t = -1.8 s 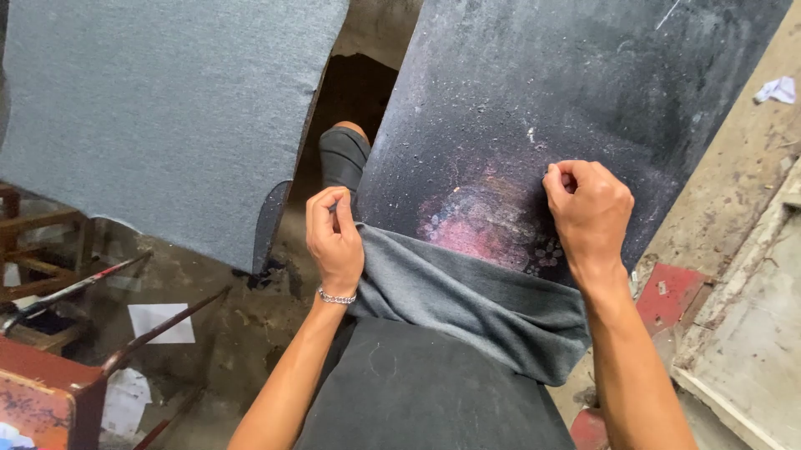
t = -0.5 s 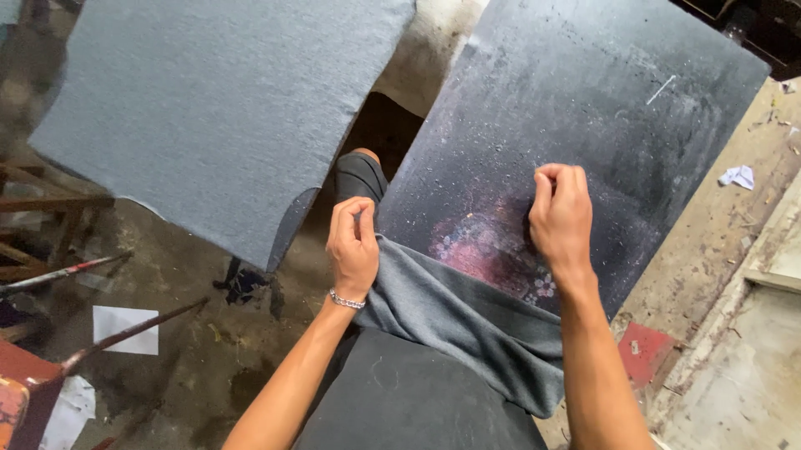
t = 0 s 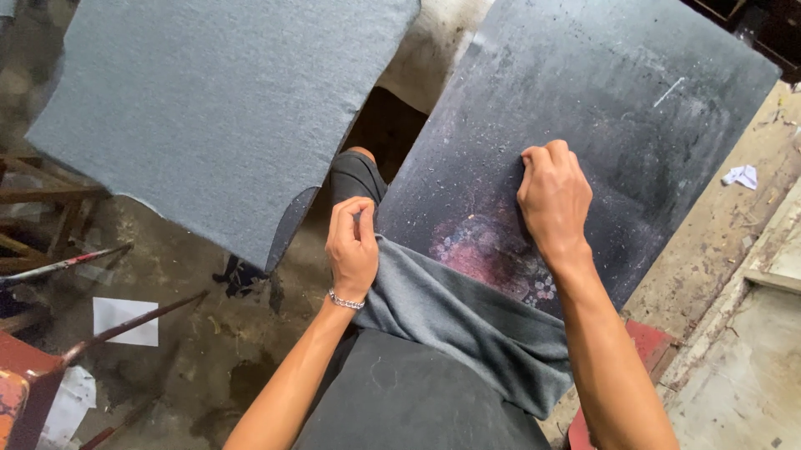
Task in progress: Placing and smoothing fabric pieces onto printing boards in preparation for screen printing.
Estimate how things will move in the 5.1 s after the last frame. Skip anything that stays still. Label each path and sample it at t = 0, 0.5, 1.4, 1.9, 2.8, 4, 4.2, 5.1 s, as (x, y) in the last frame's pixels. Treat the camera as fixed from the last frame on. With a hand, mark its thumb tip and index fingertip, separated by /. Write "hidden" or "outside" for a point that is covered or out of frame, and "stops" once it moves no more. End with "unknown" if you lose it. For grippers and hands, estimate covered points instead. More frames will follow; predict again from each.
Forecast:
left hand: (368, 206)/(371, 207) (367, 206)/(370, 207) (368, 206)/(371, 207) (367, 207)/(370, 206) (370, 206)/(372, 204) (377, 209)/(377, 206) (418, 215)/(411, 194) (493, 276)/(495, 257)
right hand: (529, 157)/(528, 162) (531, 168)/(530, 168) (529, 162)/(537, 164) (526, 179)/(537, 181) (527, 169)/(532, 152) (532, 198)/(529, 201) (518, 208)/(512, 213) (504, 275)/(489, 269)

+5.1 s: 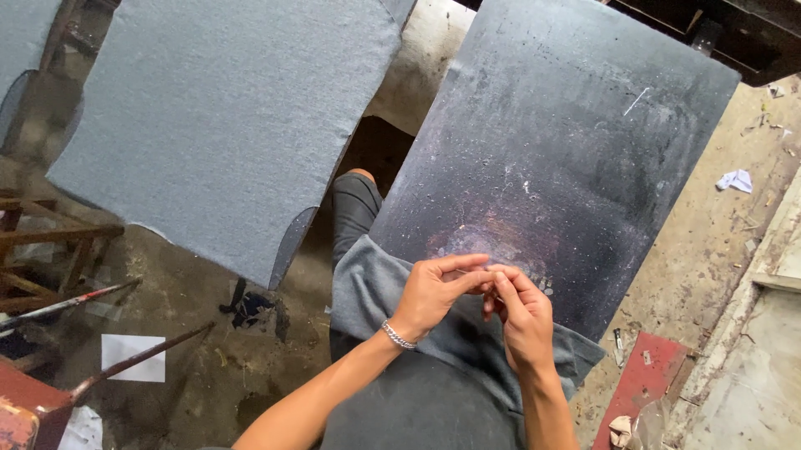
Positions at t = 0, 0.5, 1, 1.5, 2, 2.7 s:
grey fabric piece: (466, 330) (466, 330) (458, 330) (475, 329) (474, 339) (493, 309)
left hand: (487, 277)/(489, 260) (451, 260)/(450, 264) (200, 273)/(219, 298) (261, 335)/(233, 324) (352, 307)/(343, 306) (392, 226)/(376, 184)
right hand: (499, 277)/(485, 272) (472, 307)/(468, 276) (580, 339)/(571, 332) (523, 415)/(544, 393) (613, 407)/(597, 396) (618, 322)/(650, 304)

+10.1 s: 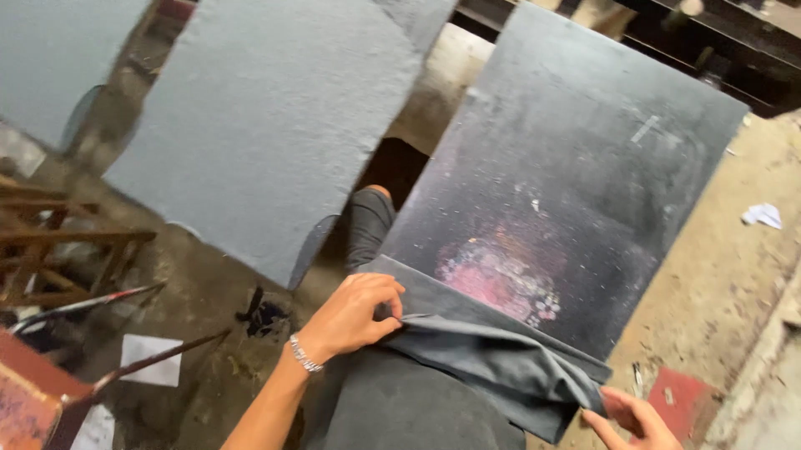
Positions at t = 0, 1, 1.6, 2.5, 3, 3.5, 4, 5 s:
grey fabric piece: (478, 356) (537, 318) (534, 230) (524, 229) (533, 227) (517, 252) (514, 253) (524, 251)
left hand: (394, 322)/(393, 319) (425, 193)/(436, 207) (507, 57)/(511, 43) (496, 75)/(496, 69) (486, 54)/(480, 49) (424, 154)/(421, 158) (405, 198)/(396, 195) (392, 220)/(388, 226)
right hand: (583, 410)/(601, 389) (790, 421)/(783, 391) (745, 181)/(752, 185) (717, 183)/(715, 187) (711, 187)/(713, 191) (628, 317)/(624, 309) (631, 324)/(631, 325) (616, 354)/(611, 363)

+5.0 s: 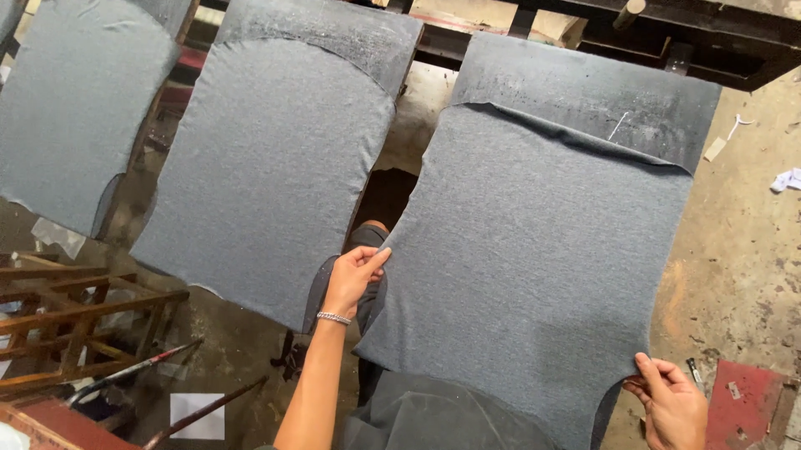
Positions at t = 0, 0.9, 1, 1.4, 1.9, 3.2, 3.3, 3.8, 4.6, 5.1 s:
grey fabric piece: (523, 262) (531, 264) (534, 264) (530, 265) (518, 269) (512, 269) (508, 275) (511, 266) (518, 269) (519, 262)
left hand: (389, 252)/(386, 259) (362, 367)/(360, 373) (364, 370)/(356, 380) (356, 369)/(349, 362) (490, 311)/(489, 276) (506, 234)/(497, 193) (505, 213)/(494, 173) (449, 121)/(440, 127) (439, 110)/(437, 112) (492, 208)/(500, 190)
right hand: (643, 354)/(641, 364) (572, 437)/(583, 433) (570, 441)/(588, 417) outside/(575, 435) (492, 317)/(521, 291) (540, 252)/(568, 226) (562, 239)/(595, 217) (681, 198)/(673, 196) (711, 189)/(708, 193) (576, 230)/(591, 206)

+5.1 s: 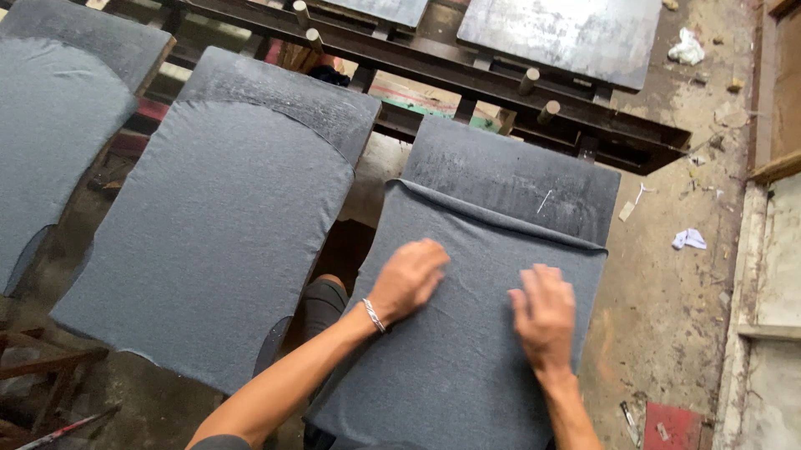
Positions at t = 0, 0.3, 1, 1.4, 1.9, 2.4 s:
grey fabric piece: (466, 325) (465, 326) (474, 299) (462, 309) (470, 308) (465, 316)
left hand: (441, 273)/(448, 257) (475, 258)/(477, 226) (503, 244)/(507, 211) (516, 232)/(509, 200) (519, 214)/(510, 183) (470, 198)/(456, 164)
right hand: (514, 294)/(525, 273) (494, 274)/(508, 245) (498, 243)/(504, 214) (494, 231)/(507, 203) (496, 215)/(515, 189) (524, 229)/(555, 205)

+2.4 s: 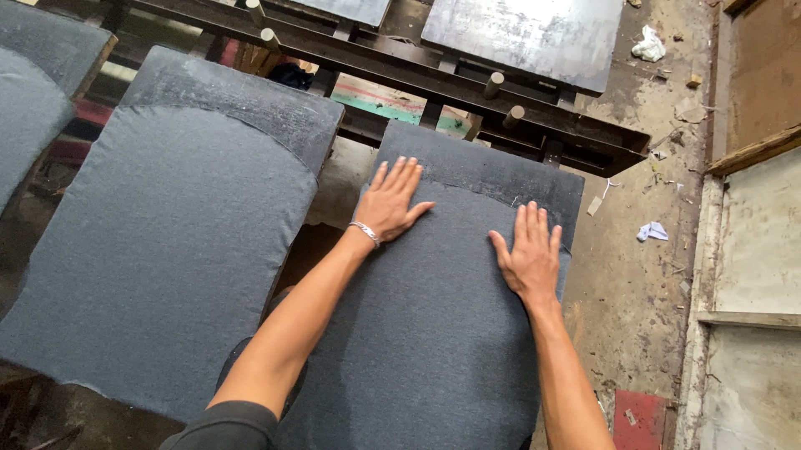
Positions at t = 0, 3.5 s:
grey fabric piece: (432, 325) (6, 259)
right hand: (489, 234)/(520, 209) outside

